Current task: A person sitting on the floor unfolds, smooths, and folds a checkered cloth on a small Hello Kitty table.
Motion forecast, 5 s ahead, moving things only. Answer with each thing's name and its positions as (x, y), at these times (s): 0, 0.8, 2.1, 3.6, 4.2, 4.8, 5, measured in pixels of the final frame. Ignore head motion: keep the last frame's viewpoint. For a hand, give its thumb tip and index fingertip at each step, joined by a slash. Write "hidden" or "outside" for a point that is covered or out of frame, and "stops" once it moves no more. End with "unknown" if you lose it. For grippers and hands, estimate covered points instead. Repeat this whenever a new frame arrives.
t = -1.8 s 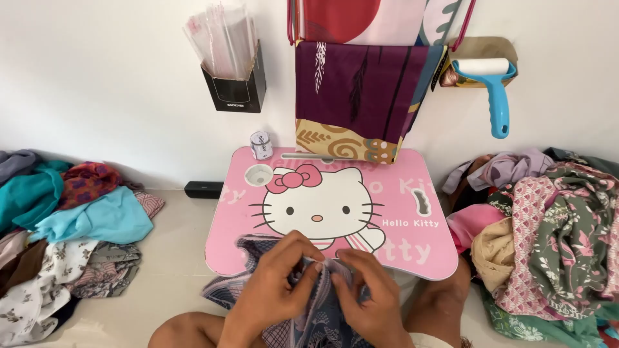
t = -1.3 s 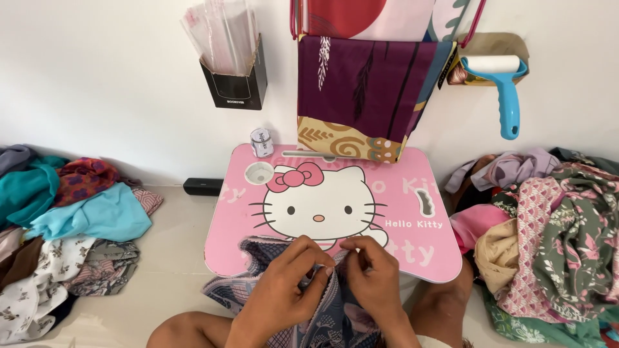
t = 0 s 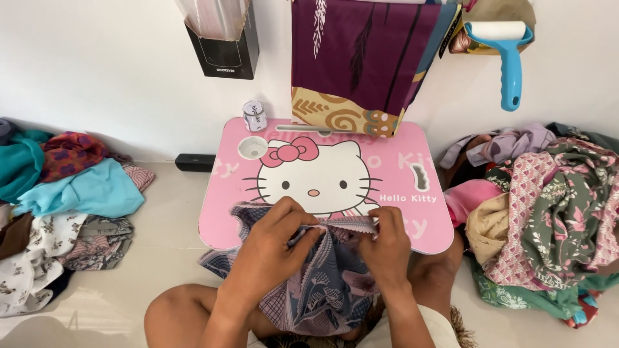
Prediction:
left hand: (318, 230)/(317, 225) (297, 198)/(298, 191) (318, 219)/(319, 215) (286, 230)/(291, 218) (284, 239)/(286, 239) (265, 238)/(272, 236) (268, 232)/(272, 229)
right hand: (374, 236)/(371, 215) (369, 315)/(375, 314) (327, 262)/(340, 253) (364, 263)/(361, 255) (396, 252)/(392, 249) (393, 250)/(394, 245) (387, 252)/(389, 248)

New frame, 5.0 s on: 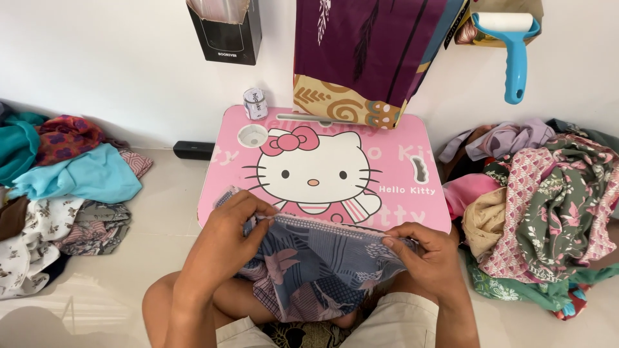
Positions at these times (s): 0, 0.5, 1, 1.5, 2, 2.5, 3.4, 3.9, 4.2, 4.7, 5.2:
blue and pink checkered cloth: (308, 266) (313, 292) (315, 274) (313, 275) (311, 273) (312, 269) (313, 274) (315, 281) stops
left hand: (268, 220)/(272, 217) (341, 249)/(351, 245) (320, 232)/(321, 233) (320, 231)/(321, 234) (319, 229)/(316, 232) (311, 227)/(311, 229) (314, 235)/(310, 237) (325, 251)/(323, 247) (325, 247)/(315, 255) (328, 247)/(311, 260) (330, 249)/(319, 262)
right hand: (386, 242)/(388, 238) (354, 252)/(353, 242) (377, 245)/(378, 235) (367, 247)/(358, 245) (353, 256)/(351, 247) (386, 244)/(386, 236) (403, 246)/(408, 236) (409, 247)/(412, 239) (409, 250)/(410, 241) (407, 254)/(410, 240) (410, 254)/(414, 238)

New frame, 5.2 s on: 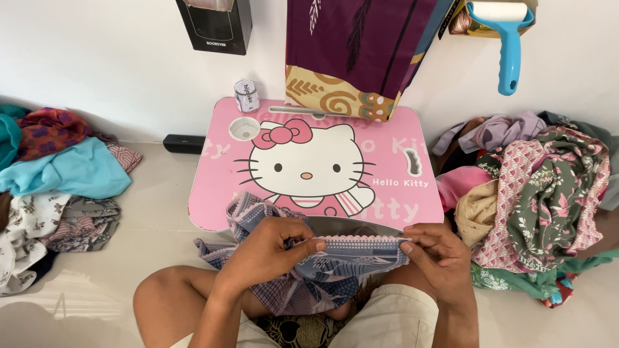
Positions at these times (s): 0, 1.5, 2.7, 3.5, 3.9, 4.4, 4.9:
blue and pink checkered cloth: (309, 274) (305, 262) (272, 255) (310, 279) stops
left hand: (324, 243)/(313, 257) (279, 201)/(310, 190) (325, 248)/(326, 201) (323, 244)/(327, 244) (327, 241)/(330, 242) stops
right hand: (404, 247)/(408, 231) (342, 240)/(335, 233) (326, 251)/(330, 249) (332, 257)/(339, 232) (332, 248)/(334, 240) (337, 250)/(346, 228) (338, 249)/(346, 233)

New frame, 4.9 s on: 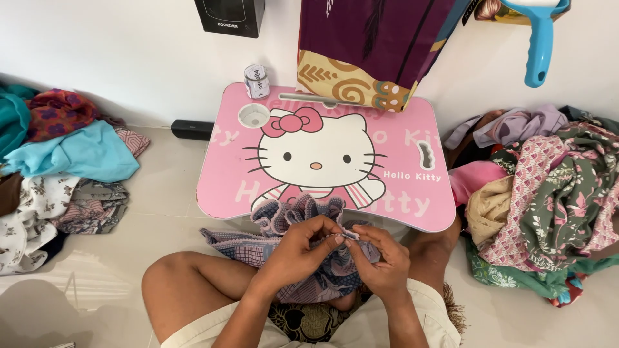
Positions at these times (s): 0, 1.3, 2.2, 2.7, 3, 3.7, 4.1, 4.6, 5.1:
blue and pink checkered cloth: (319, 273) (399, 293) (397, 276) (321, 239) (304, 221) (307, 231) (300, 215) stops
left hand: (341, 236)/(343, 238) (344, 248)/(339, 232) (233, 196)/(238, 182) (106, 165)/(102, 144) (70, 150)/(73, 132) (334, 177)/(339, 168) (395, 181)/(397, 176) (401, 187)/(403, 177) (401, 184)/(402, 181)
right hand: (347, 243)/(356, 227) outside/(549, 340) outside (569, 211)/(585, 202) (567, 209)/(579, 196) (419, 181)/(420, 174) (412, 182)/(429, 164) (413, 185)/(433, 163) (415, 182)/(430, 167)

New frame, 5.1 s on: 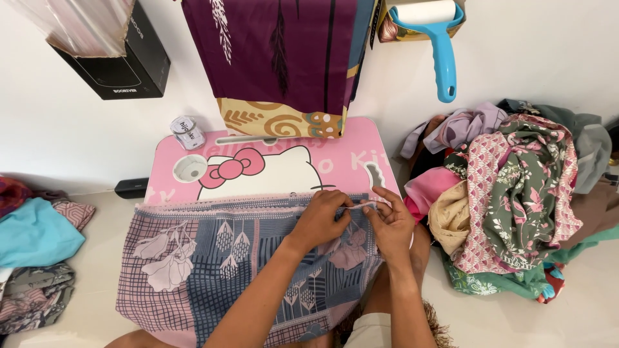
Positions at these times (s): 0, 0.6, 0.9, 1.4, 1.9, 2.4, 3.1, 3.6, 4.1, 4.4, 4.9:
blue and pink checkered cloth: (250, 269) (248, 267) (248, 266) (246, 273) (237, 280) (238, 281) (236, 281) (234, 282) (236, 281) stops
left hand: (349, 213)/(350, 210) (355, 201)/(352, 194) (356, 202)/(352, 199) (353, 222)/(358, 209) (352, 231)/(357, 233) (353, 235)/(356, 236) (355, 237)/(357, 234) (352, 238)/(356, 236) (350, 237)/(352, 235) (347, 235)/(349, 230) (343, 224)/(346, 221)
right hand: (364, 209)/(375, 191) (361, 209)/(367, 206) (362, 211)/(367, 207) (363, 236)/(364, 232) (361, 239)/(363, 235) (362, 240)/(364, 235) (363, 239)/(367, 235) (364, 239)/(370, 235) (368, 235)/(382, 215) (366, 245)/(379, 223) (369, 241)/(373, 238)

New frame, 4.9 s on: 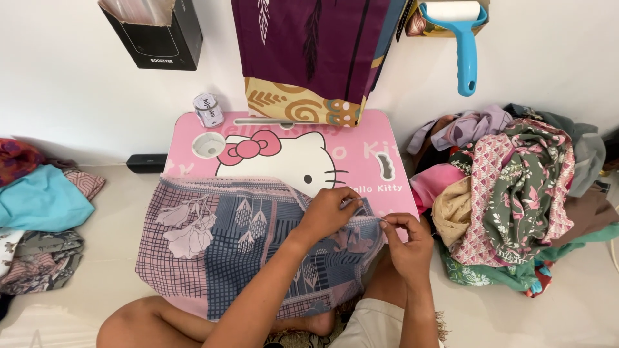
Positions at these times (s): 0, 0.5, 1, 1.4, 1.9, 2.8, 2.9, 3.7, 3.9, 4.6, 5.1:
blue and pink checkered cloth: (255, 248) (255, 249) (255, 250) (255, 249) (255, 250) (284, 261) (282, 260) (301, 263) (308, 267) (287, 305) (286, 297)
left hand: (359, 204)/(360, 202) (367, 216)/(370, 213) (371, 219)/(375, 217) (372, 220)/(376, 221) (367, 224)/(370, 218) (255, 197)/(254, 191) (247, 196)/(247, 188) (183, 197)/(193, 195) (196, 200)/(199, 202) (322, 257)/(325, 227) (304, 248)/(314, 241)
right hand: (381, 222)/(385, 220) (380, 218)/(380, 214) (382, 217)/(384, 212) (382, 218)/(387, 203) (377, 221)/(378, 213) (426, 258)/(431, 251) (431, 257)/(434, 252) (449, 244)/(454, 239) (446, 241)/(453, 237) (370, 250)/(370, 243) (366, 255)/(366, 249)

